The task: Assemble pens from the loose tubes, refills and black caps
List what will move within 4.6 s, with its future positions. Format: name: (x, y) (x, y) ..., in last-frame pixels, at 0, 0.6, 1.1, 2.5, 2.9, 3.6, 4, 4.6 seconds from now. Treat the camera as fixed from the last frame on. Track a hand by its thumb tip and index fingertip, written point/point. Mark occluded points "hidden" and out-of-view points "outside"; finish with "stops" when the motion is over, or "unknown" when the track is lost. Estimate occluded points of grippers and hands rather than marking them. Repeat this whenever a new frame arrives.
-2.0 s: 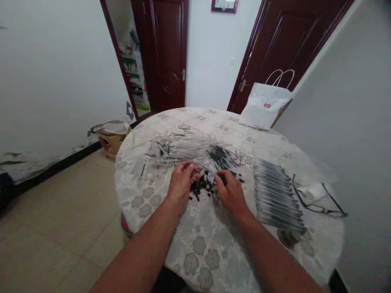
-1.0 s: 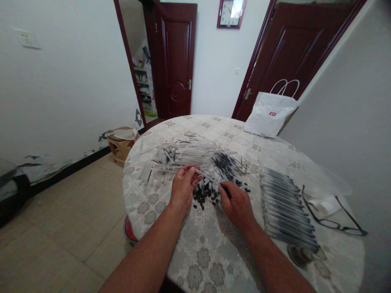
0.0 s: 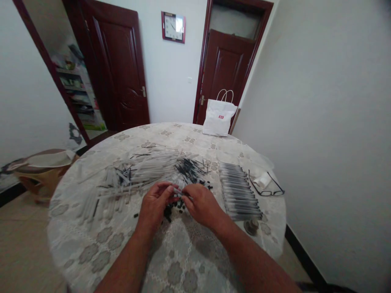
translucent pen: (178, 192) (233, 173) hidden hidden hidden hidden hidden hidden
translucent pen tube: hidden hidden hidden (155, 193) (166, 189) (155, 185) (154, 186) (151, 186)
thin black pen refill: hidden hidden hidden hidden hidden hidden (197, 176) (187, 183)
left hand: (174, 187)/(173, 185) (166, 184)/(167, 186) (157, 185)/(155, 184) (153, 188)/(153, 188) (173, 187)/(175, 188) (164, 183)/(164, 186) (164, 183)/(165, 186) (160, 184)/(159, 184)
right hand: (183, 198)/(183, 197) (238, 175)/(236, 175) (216, 177)/(213, 176) (183, 183)/(183, 184) (182, 195)/(179, 191) (195, 186)/(197, 185) (202, 180)/(201, 181) (204, 179)/(201, 182)

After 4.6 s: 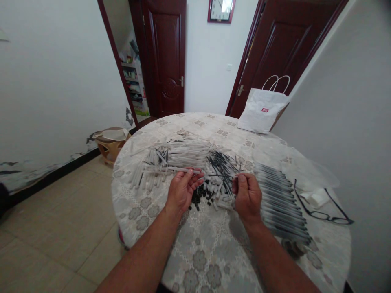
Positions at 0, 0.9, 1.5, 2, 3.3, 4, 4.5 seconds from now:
translucent pen tube: (186, 171) (187, 171) (187, 172) (201, 182) (197, 175) (198, 176) (200, 177)
thin black pen refill: (220, 176) (217, 179) (217, 175) (213, 191) hidden hidden hidden
left hand: (194, 171)/(192, 170) (194, 170)/(192, 170) (198, 172)/(196, 171) (209, 184)/(209, 183) (203, 177)/(202, 174) (208, 180)/(207, 177) (210, 180)/(209, 178)
right hand: (241, 177)/(236, 179) (234, 188)/(231, 185) (235, 177)/(229, 179) (212, 196)/(216, 198) (216, 185)/(216, 182) stops

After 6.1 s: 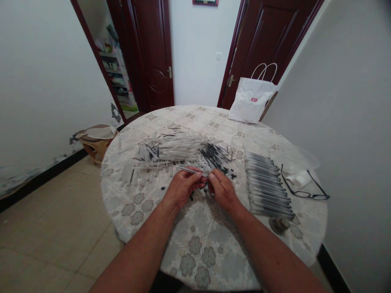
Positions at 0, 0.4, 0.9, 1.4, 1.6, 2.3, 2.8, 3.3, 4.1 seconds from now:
translucent pen tube: (194, 172) (193, 170) (208, 164) (211, 162) (212, 162) (211, 163) (200, 168) stops
left hand: (203, 174)/(201, 173) (205, 175)/(204, 174) (172, 178)/(171, 176) (183, 179)/(181, 172) (187, 179)/(187, 172) (185, 173)/(188, 172) (178, 155)/(176, 156) (185, 158)/(185, 156) (189, 159)/(188, 158)
right hand: (211, 175)/(210, 184) (208, 179)/(206, 178) (217, 172)/(215, 169) (219, 171)/(218, 168) (221, 170)/(219, 167) (219, 171)/(218, 168) (213, 176)/(210, 174) (212, 175)/(209, 172) (211, 170)/(209, 174)

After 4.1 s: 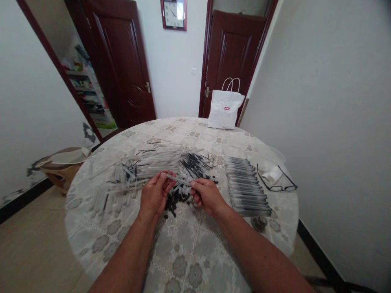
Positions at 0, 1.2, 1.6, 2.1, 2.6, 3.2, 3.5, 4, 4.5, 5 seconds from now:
translucent pen tube: (178, 180) (237, 172) hidden hidden hidden hidden hidden hidden hidden hidden
thin black pen refill: hidden hidden hidden hidden hidden hidden hidden (201, 174) (188, 174) (180, 178)
left hand: (166, 175)/(167, 173) (158, 175)/(160, 176) (157, 177)/(157, 176) (151, 179)/(150, 176) (166, 178)/(167, 177) (165, 175)/(169, 179) (167, 176)/(169, 180) (166, 176)/(169, 178) (160, 177)/(160, 177) (167, 177)/(167, 177)
right hand: (190, 182)/(189, 186) (244, 174)/(243, 175) (217, 179)/(216, 179) (179, 179)/(182, 180) (193, 174)/(192, 172) (208, 179)/(209, 179) (202, 185)/(206, 185) (204, 178)/(206, 181) (199, 176)/(197, 178) (191, 180)/(189, 180)

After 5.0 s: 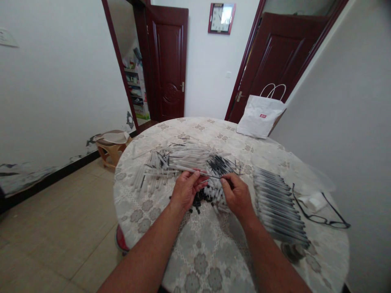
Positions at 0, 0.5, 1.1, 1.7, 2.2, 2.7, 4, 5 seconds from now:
translucent pen tube: (189, 171) (197, 174) (198, 177) (187, 170) (192, 170) (197, 173) (196, 174) (200, 175)
left hand: (201, 172)/(199, 171) (205, 177)/(204, 176) (204, 177)/(204, 177) (192, 168)/(192, 169) (198, 171)/(197, 170) (203, 174)/(202, 172) (206, 176)/(206, 175) (208, 177)/(206, 176)
right hand: (223, 180)/(220, 180) (218, 183)/(217, 181) (215, 182)/(218, 187) (199, 213)/(199, 211) (216, 181)/(214, 181) (217, 179)/(217, 177) (215, 180)/(215, 178) (217, 182)/(216, 184)

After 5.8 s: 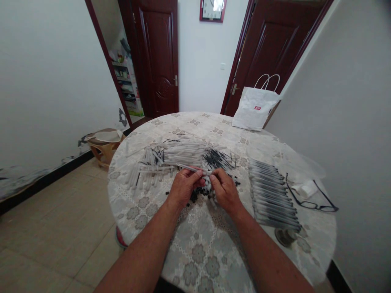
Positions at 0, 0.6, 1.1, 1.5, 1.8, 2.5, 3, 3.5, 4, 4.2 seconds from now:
translucent pen tube: (197, 169) (228, 148) (217, 155) (214, 158) (202, 170) (200, 171) (195, 170) (193, 172) (204, 176) (222, 182)
left hand: (202, 172)/(201, 171) (213, 196)/(216, 194) unknown
right hand: (211, 176)/(211, 180) (236, 165)/(232, 169) (230, 168)/(225, 169) (226, 170)/(223, 168) (217, 177)/(216, 178) (217, 178)/(215, 182) (208, 182)/(204, 178) (203, 181)/(199, 179) (208, 182)/(207, 184) (227, 184)/(226, 186)

